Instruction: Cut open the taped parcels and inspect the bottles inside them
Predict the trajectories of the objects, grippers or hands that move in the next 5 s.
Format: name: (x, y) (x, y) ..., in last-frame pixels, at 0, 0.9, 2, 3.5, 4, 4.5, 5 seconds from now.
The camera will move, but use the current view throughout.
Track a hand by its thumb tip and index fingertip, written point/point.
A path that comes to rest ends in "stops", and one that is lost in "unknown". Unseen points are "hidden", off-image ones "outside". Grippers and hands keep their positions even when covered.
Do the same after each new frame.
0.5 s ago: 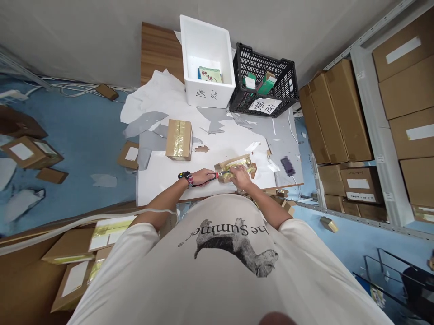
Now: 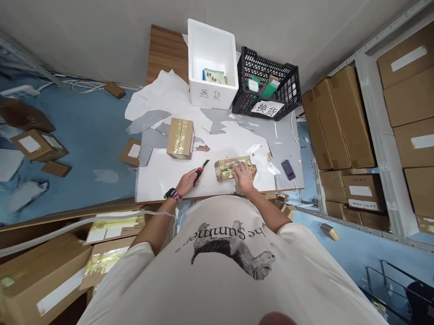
red and black utility knife: (201, 172) (212, 174) (217, 169) (214, 168) (211, 167) (211, 167) (208, 165)
left hand: (198, 172)/(200, 169) (210, 179)/(212, 171) (213, 176)/(214, 167) (214, 170)/(216, 164) (214, 168)/(213, 165) (213, 169)/(211, 166) (208, 168)/(206, 164)
right hand: (233, 172)/(230, 164) (227, 164)/(225, 157) (227, 160)/(227, 158) (229, 163)/(223, 159) (229, 163)/(223, 160) (226, 165)/(220, 162) (225, 168)/(220, 165)

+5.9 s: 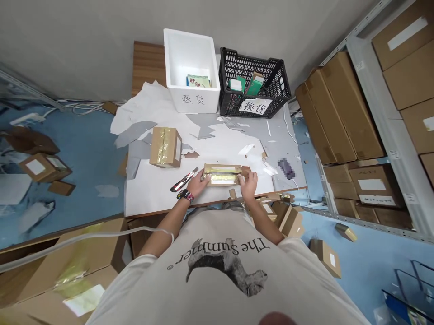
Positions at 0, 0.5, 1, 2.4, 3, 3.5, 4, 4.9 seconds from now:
red and black utility knife: (184, 181) (184, 181) (184, 181) (238, 166) (229, 164) (229, 165) (232, 167) hidden
narrow cardboard parcel with yellow tape: (223, 175) (227, 171) (231, 165) (235, 168) (229, 169) (230, 168) stops
left hand: (209, 175)/(206, 169) (215, 170)/(212, 167) (214, 173)/(213, 167) (223, 176)/(223, 159) (223, 175)/(220, 157) (222, 174)/(218, 156) stops
right hand: (240, 173)/(241, 172) (240, 170)/(240, 170) (253, 167)/(248, 173) (252, 172)/(244, 166) (237, 167)/(234, 167) (237, 168)/(234, 167) (240, 168)/(238, 167) unknown

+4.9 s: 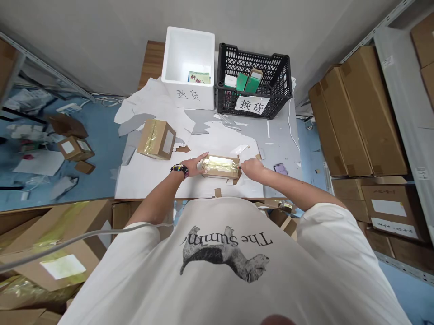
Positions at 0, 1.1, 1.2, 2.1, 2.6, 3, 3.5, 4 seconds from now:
red and black utility knife: hidden (262, 176) (264, 177) (249, 170) (245, 164) (250, 162) (244, 179) (245, 178)
left hand: (207, 172)/(206, 153) (209, 171)/(212, 153) (216, 171)/(221, 155) (230, 175)/(232, 162) (230, 176)/(232, 164) (226, 169)/(231, 164) (222, 166)/(233, 161) (222, 166)/(230, 163)

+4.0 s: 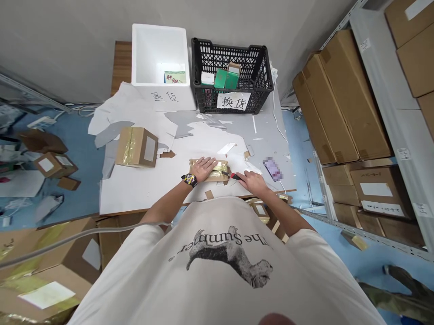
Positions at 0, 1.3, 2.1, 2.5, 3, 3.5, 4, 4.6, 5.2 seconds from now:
red and black utility knife: (235, 176) (235, 170) (234, 168) (237, 168) (235, 167) (236, 160) (221, 158) (240, 175) (234, 173)
left hand: (209, 168)/(218, 163) (217, 167)/(224, 163) (218, 168)/(226, 164) (219, 169)/(225, 164) (220, 170)/(225, 166) (218, 179)/(219, 175) (223, 178)/(219, 173) stops
right hand: (238, 180)/(237, 173) (240, 176)/(237, 168) (240, 169)/(235, 165) (241, 169)/(237, 165) (242, 169)/(238, 163) (234, 166)/(235, 159) (222, 167)/(222, 161) (244, 174)/(245, 180) (239, 175)/(239, 181)

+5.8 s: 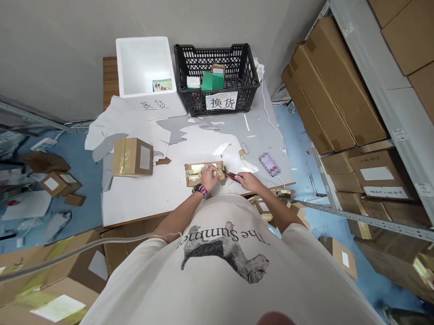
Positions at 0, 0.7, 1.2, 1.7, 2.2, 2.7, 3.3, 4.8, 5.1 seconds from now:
red and black utility knife: (232, 176) (206, 172) (163, 187) (158, 192) (137, 201) (146, 204) (159, 183) (146, 190) (146, 190)
left hand: (219, 174)/(217, 172) (210, 174)/(211, 171) (172, 188)/(175, 185) (177, 185)/(183, 185) (156, 191)/(165, 188) (174, 199)/(179, 188) (177, 183)/(186, 178) (195, 173)/(193, 175) (193, 176)/(192, 176)
right hand: (235, 176)/(237, 183) (216, 182)/(211, 176) (201, 184)/(198, 178) (201, 183)/(199, 181) (201, 177)/(198, 171) (203, 174)/(198, 165) (202, 170)/(199, 166) (224, 170)/(224, 170) (224, 170)/(222, 171)

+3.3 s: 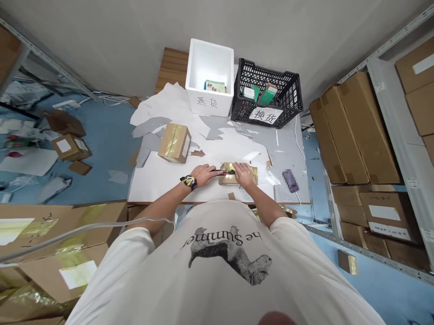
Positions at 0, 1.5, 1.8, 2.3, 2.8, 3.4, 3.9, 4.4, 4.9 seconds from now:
red and black utility knife: (218, 172) (199, 175) stops
narrow cardboard parcel with yellow tape: (238, 174) (236, 174) (235, 176) (236, 175) (236, 174) (239, 169) (239, 165) (239, 166) (238, 168)
left hand: (212, 176)/(219, 174) (227, 171)/(221, 172) (224, 174)/(220, 173) (225, 174)/(220, 173) (224, 173)/(220, 168) (237, 165)/(236, 164) (234, 162)/(240, 155) (234, 165)/(240, 160) (232, 176)/(230, 174)
right hand: (235, 170)/(230, 165) (253, 175)/(250, 174) (253, 175)/(249, 175) (253, 175)/(250, 173) (252, 175)/(252, 171) (246, 179)/(239, 170) (247, 175)/(242, 169) (242, 175)/(240, 175) (238, 177)/(239, 164)

